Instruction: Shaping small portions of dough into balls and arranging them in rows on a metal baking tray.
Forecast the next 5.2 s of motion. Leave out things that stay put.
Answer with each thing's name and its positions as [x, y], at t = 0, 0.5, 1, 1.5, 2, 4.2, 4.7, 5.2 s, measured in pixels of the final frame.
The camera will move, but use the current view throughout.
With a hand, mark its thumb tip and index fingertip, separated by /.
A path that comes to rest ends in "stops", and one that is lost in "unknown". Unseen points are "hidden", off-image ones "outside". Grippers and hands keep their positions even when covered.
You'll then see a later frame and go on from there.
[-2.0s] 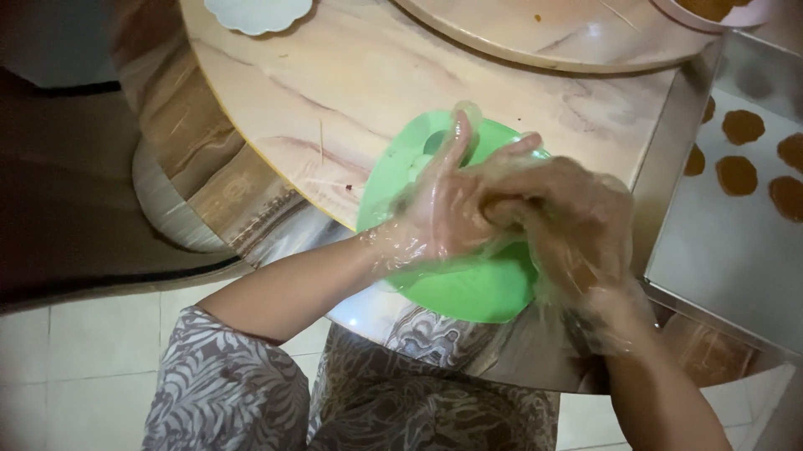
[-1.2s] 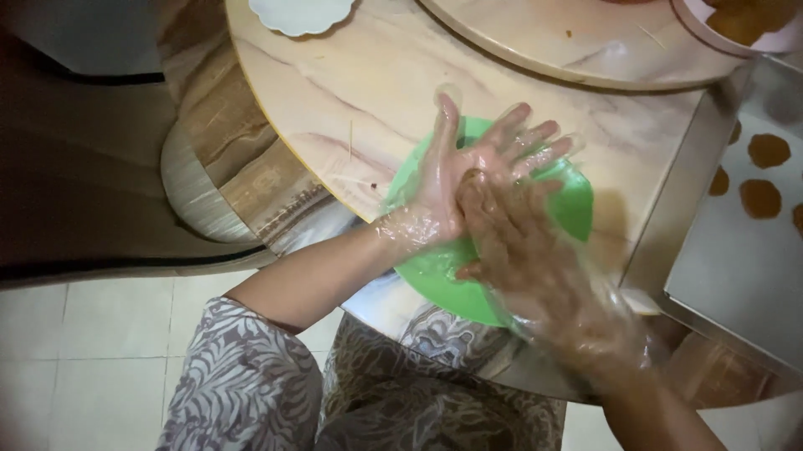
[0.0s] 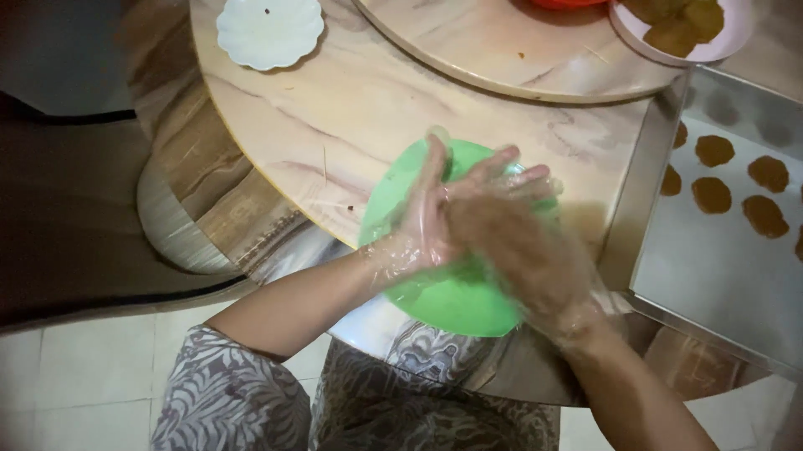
small brown dough piece: [463, 238] [448, 226] [474, 242] [457, 214] [460, 221] hidden [444, 208] [466, 237]
left hand: [418, 146]/[509, 148] [426, 125]/[529, 137] [456, 141]/[542, 170] [414, 128]/[511, 133] [422, 133]/[518, 144] [403, 122]/[501, 122] [397, 118]/[496, 115] [446, 140]/[524, 164]
right hand: [453, 254]/[444, 225] [480, 235]/[449, 207] [466, 236]/[459, 224] [480, 236]/[468, 195] [516, 217]/[493, 186] [418, 284]/[420, 202] [511, 274]/[506, 286] [442, 226]/[458, 229]

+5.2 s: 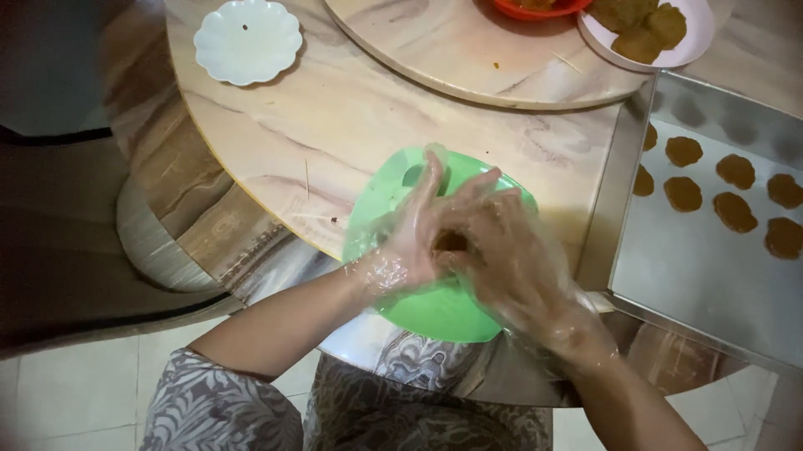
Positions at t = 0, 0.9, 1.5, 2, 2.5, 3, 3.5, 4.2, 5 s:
small brown dough piece: [450, 244] [436, 236] [426, 230] [454, 247] [452, 244] [450, 241] [448, 238] [422, 229] [412, 209]
left hand: [425, 151]/[503, 171] [389, 137]/[486, 130] [403, 146]/[495, 145] [423, 150]/[508, 172] [372, 133]/[493, 128] [392, 136]/[501, 141] [396, 143]/[487, 150] [380, 142]/[487, 134] [361, 133]/[458, 116]
right hand: [426, 234]/[442, 236] [412, 299]/[408, 212] [469, 246]/[461, 217] [450, 262]/[451, 231] [413, 282]/[415, 205] [446, 257]/[426, 229] [453, 244]/[459, 226] [420, 316]/[439, 229] [406, 284]/[421, 195]

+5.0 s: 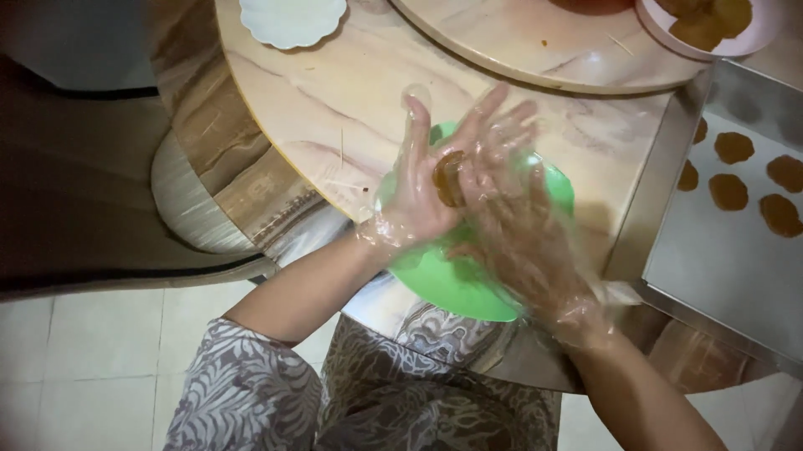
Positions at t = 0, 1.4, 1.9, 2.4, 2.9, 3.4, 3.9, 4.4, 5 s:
small brown dough piece: [452, 179] [474, 205] [468, 204] [468, 212] [486, 224] [476, 216] [466, 206] [470, 228] [471, 224]
left hand: [409, 97]/[506, 87] [447, 119]/[541, 135] [446, 116]/[536, 132] [453, 119]/[542, 133] [468, 121]/[552, 149] [439, 107]/[529, 113] [463, 108]/[545, 123] [462, 132]/[542, 144] [422, 120]/[522, 117]
right hand: [438, 254]/[461, 166] [489, 199]/[495, 172] [481, 198]/[482, 165] [473, 197]/[459, 203] [476, 224]/[486, 221] [453, 263]/[477, 212] [487, 192]/[456, 178] [508, 223]/[499, 192] [461, 287]/[463, 233]

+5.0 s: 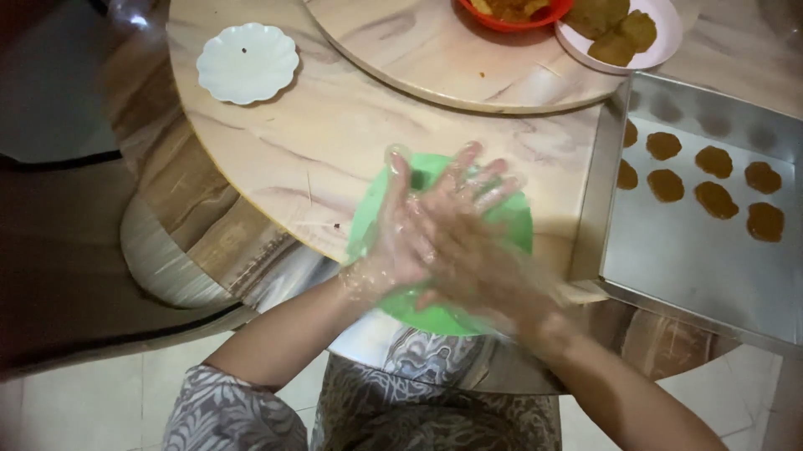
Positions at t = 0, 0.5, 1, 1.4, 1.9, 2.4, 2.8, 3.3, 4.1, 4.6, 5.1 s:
small brown dough piece: [436, 246] [438, 243] [437, 245] [446, 260] [426, 228] [433, 235] [440, 246] [442, 254] [439, 246] [438, 241] [455, 226]
left hand: [377, 157]/[468, 143] [423, 163]/[485, 176] [392, 163]/[479, 171] [408, 167]/[488, 166] [375, 151]/[463, 145] [404, 150]/[490, 151] [416, 162]/[491, 170] [412, 169]/[487, 176] [372, 152]/[463, 136] [397, 170]/[474, 167] [402, 154]/[476, 154]
right hand: [436, 308]/[430, 257] [429, 259]/[421, 219] [425, 258]/[419, 225] [440, 257]/[449, 262] [488, 299]/[478, 219] [442, 219]/[431, 204] [428, 252]/[424, 231] [454, 249]/[456, 231] [406, 301]/[408, 225] [433, 256]/[438, 226] [423, 260]/[438, 237]

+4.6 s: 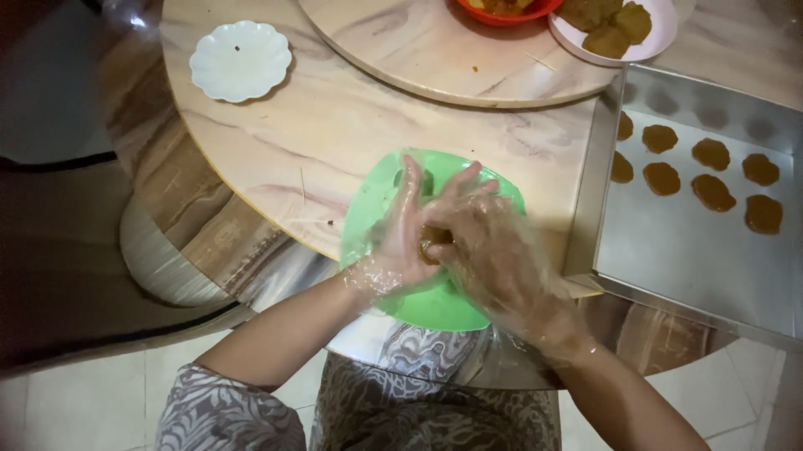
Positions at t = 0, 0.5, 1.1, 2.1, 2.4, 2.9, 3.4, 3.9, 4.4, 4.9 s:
small brown dough piece: [435, 242] [453, 227] hidden [413, 229] [407, 236] [429, 250] [492, 206] [475, 165] [472, 175] [480, 172]
left hand: [394, 171]/[471, 167] [399, 154]/[474, 154] [387, 153]/[482, 143] [368, 153]/[458, 141] [376, 144]/[470, 132] [406, 160]/[488, 167] [264, 127]/[344, 82] [498, 189]/[503, 149] [484, 194]/[480, 165] [480, 185]/[478, 172]
right hand: [430, 257]/[436, 227] [421, 261]/[435, 238] [402, 301]/[389, 238] [432, 288]/[435, 239] [421, 309]/[397, 232] [436, 231]/[432, 223] [482, 208]/[490, 193] [483, 170]/[482, 148] [494, 156]/[488, 160] [483, 165]/[485, 163]

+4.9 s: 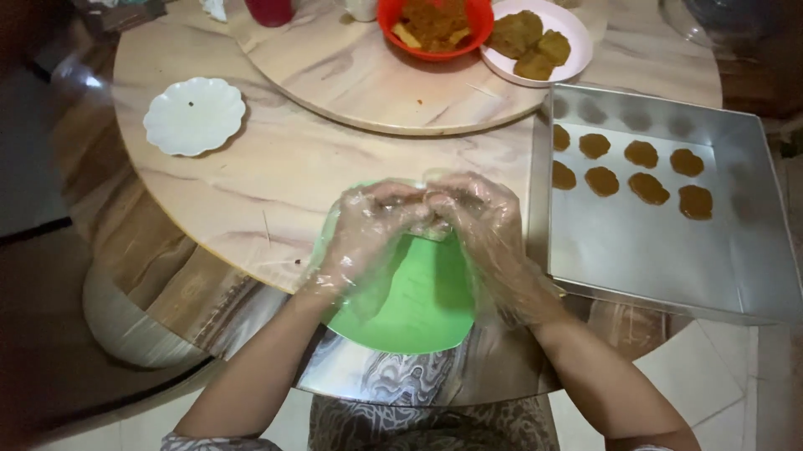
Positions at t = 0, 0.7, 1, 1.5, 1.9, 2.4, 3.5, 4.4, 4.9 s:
small brown dough piece: [429, 195] [438, 191] [431, 197] [425, 194] [426, 202] [430, 207] [433, 208] [446, 183] [417, 210]
left hand: [431, 208]/[428, 196] [425, 202]/[419, 178] [430, 204]/[421, 186] [415, 196]/[416, 181] [414, 198]/[416, 185] [427, 202]/[417, 193] [431, 210]/[413, 165] [388, 180]/[408, 156] [350, 168]/[409, 147]
right hand: [431, 189]/[433, 187] [459, 176]/[449, 168] [435, 193]/[439, 178] [411, 218]/[423, 175] [418, 216]/[425, 179] [444, 196]/[441, 180] [432, 202]/[431, 181] [445, 189]/[447, 175] [420, 219]/[422, 189]

